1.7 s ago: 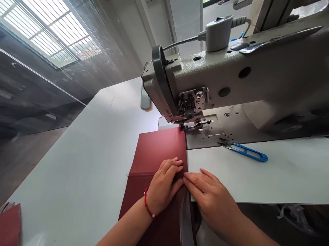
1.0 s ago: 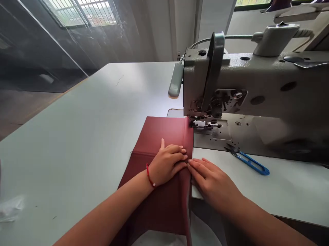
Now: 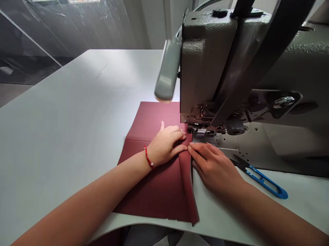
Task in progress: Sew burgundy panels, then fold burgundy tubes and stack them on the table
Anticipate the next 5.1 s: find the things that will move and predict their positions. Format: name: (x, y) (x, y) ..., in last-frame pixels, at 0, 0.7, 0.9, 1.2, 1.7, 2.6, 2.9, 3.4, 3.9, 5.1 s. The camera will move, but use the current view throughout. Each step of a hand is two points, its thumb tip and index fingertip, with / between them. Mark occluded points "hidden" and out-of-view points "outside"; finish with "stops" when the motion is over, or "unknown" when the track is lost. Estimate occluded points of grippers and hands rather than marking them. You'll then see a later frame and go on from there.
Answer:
burgundy fabric panel: (158, 152) (159, 141) (159, 139) (156, 143) (161, 147) (162, 147) (162, 147) (162, 148) (159, 148) (158, 121)
left hand: (188, 146)/(185, 141) (187, 132)/(187, 130) (188, 134)/(187, 133) (199, 193)/(190, 170) (185, 188)/(190, 173) (187, 192)/(190, 187) (186, 198)/(194, 196) (187, 207)/(195, 199) (189, 189)/(194, 184) (190, 142)/(189, 131)
right hand: (193, 160)/(187, 148) (195, 150)/(189, 136) (196, 151)/(190, 142) (202, 189)/(190, 176) (214, 199)/(193, 186) (203, 209)/(191, 202) (203, 209)/(191, 205) (209, 210)/(193, 201) (202, 217)/(186, 205) (199, 169)/(186, 164)

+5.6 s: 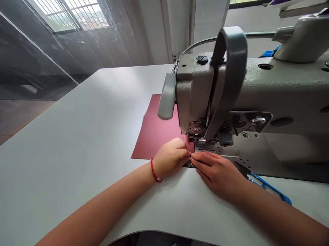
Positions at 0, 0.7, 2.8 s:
burgundy fabric panel: (162, 126) (163, 126) (160, 114)
blue thread snips: (266, 187) (266, 187) (246, 181)
left hand: (191, 152)/(191, 154) (190, 157)/(189, 159) (186, 138)/(186, 128)
right hand: (199, 168)/(188, 162) (198, 169)/(188, 161) (247, 191)/(242, 173)

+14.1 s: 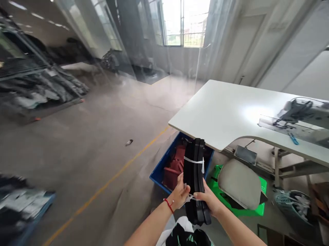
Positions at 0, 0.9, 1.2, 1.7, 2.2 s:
tied bundle of black strips: (195, 180) (191, 113) (197, 104) (200, 105) (201, 104)
single black strip: hidden hidden hidden (206, 136) (207, 146)
right hand: (195, 194)/(194, 176) (202, 127)/(206, 125) (204, 137)/(207, 139) (205, 137)/(207, 139) (203, 152)/(201, 156)

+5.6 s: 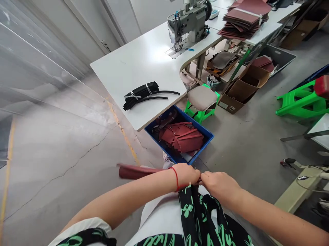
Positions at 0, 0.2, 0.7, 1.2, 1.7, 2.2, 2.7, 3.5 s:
single black strip: hidden (207, 162) (174, 137) hidden hidden hidden hidden hidden
burgundy panel with sewn tube: (154, 174) (158, 164) (142, 138) (158, 132) (171, 121) (165, 123) (162, 118) (175, 109)
left hand: (198, 181)/(191, 177) (173, 163)/(168, 162) (145, 143)/(142, 139) (167, 137)/(165, 135) (175, 118)/(172, 119) (164, 124)/(161, 125) (154, 119)/(152, 120) (124, 103)/(126, 121)
right hand: (205, 179)/(208, 184) (211, 163)/(209, 166) (180, 137)/(181, 142) (193, 124)/(191, 130) (203, 117)/(192, 113) unknown

